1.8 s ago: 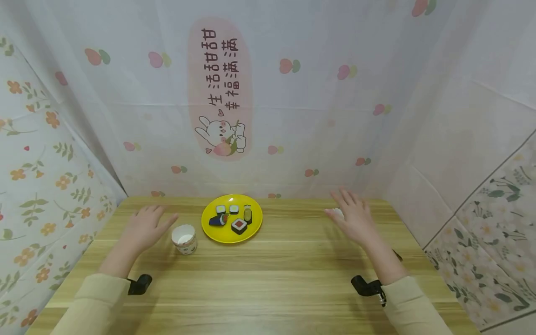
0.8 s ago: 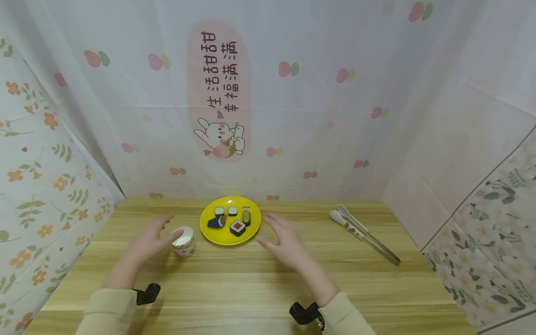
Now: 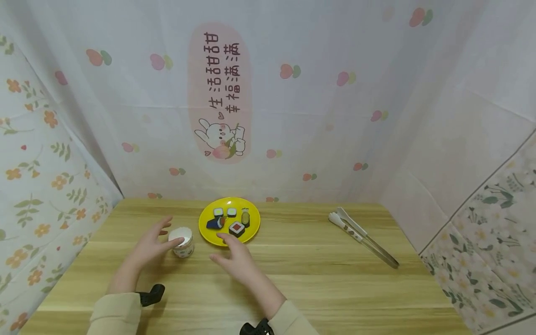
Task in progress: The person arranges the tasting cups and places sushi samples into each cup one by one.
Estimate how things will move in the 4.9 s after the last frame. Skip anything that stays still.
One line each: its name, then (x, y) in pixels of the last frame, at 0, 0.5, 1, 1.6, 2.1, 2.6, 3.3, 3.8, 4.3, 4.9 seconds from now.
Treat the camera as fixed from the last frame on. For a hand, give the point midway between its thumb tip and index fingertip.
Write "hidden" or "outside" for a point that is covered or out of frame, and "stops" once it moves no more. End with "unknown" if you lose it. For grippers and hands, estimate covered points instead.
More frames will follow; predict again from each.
stack of paper tasting cups: (182, 242) (182, 242) (181, 242) (182, 243) (183, 246) (185, 248) (201, 250) (216, 250) (233, 249) (247, 250)
left hand: (179, 227) (182, 232) (182, 236) (184, 241) (185, 244) (188, 246) (206, 249) (221, 250) (237, 248) (253, 250)
right hand: (215, 245) (204, 246) (196, 245) (191, 248) (193, 251) (197, 253) (214, 254) (229, 254) (249, 250) (260, 249)

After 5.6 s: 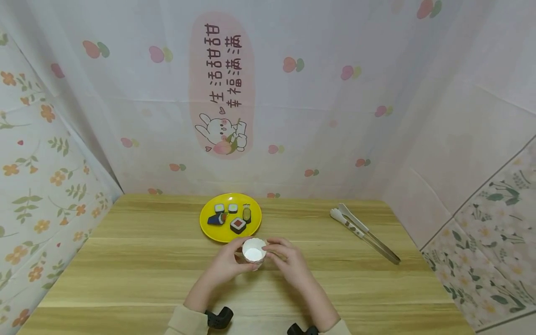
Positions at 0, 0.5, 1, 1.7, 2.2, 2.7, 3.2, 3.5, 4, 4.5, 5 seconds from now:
white paper cup with red print: hidden (255, 252) (255, 252) (256, 248) (263, 230) (274, 215) (279, 209) (279, 210) (277, 215) stops
right hand: (266, 254) (267, 257) (267, 260) (267, 255) (273, 241) (281, 225) (284, 217) (284, 217) (283, 222) stops

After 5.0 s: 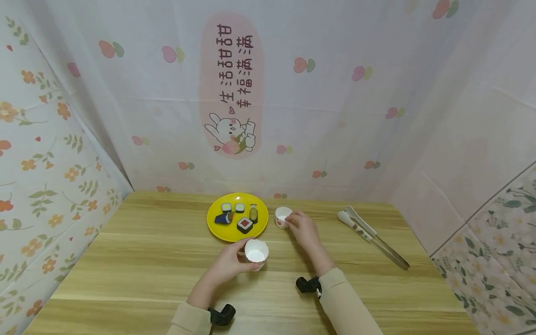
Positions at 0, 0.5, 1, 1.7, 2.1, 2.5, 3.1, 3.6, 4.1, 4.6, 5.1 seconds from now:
right hand: (288, 223) (290, 221) (285, 224) (275, 247) (272, 256) (271, 260) (272, 264) stops

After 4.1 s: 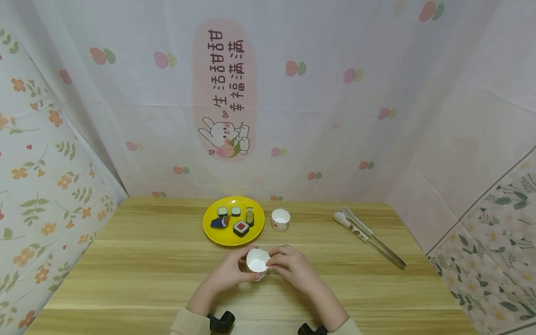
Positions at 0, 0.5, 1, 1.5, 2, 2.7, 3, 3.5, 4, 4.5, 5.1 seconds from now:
orange paper cup: (258, 261) (258, 260) (259, 258) (260, 256) (265, 250) (281, 236) (288, 230) (297, 223) (303, 219) stops
right hand: (270, 269) (270, 268) (272, 267) (274, 263) (278, 258) (293, 245) (299, 239) (307, 233) (312, 228) stops

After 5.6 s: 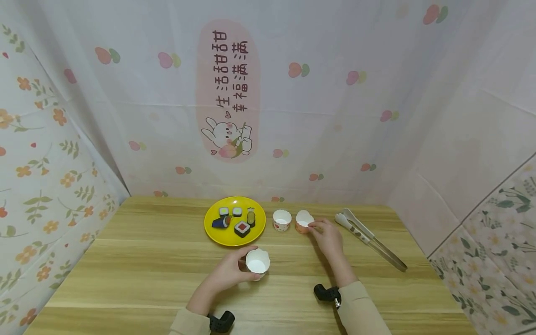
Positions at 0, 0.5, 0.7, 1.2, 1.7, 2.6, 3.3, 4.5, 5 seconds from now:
right hand: (311, 228) (312, 226) (312, 226) (314, 225) (312, 225) (299, 236) (285, 254) (269, 273) (270, 275)

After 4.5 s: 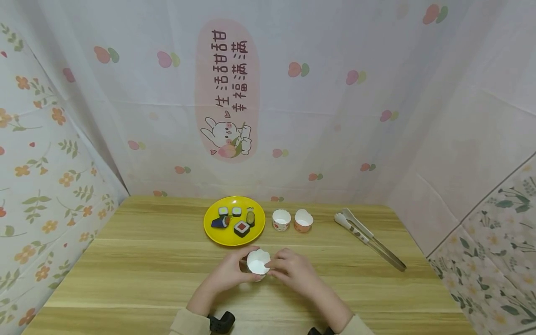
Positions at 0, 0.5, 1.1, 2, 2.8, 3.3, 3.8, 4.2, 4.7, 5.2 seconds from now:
green scalloped paper cup: (259, 262) (259, 262) (259, 263) (259, 263) (259, 263) (259, 261) (259, 259) (263, 257) (271, 251) (287, 240)
right hand: (269, 273) (269, 275) (270, 276) (270, 275) (270, 275) (270, 270) (269, 270) (272, 268) (281, 261) (296, 250)

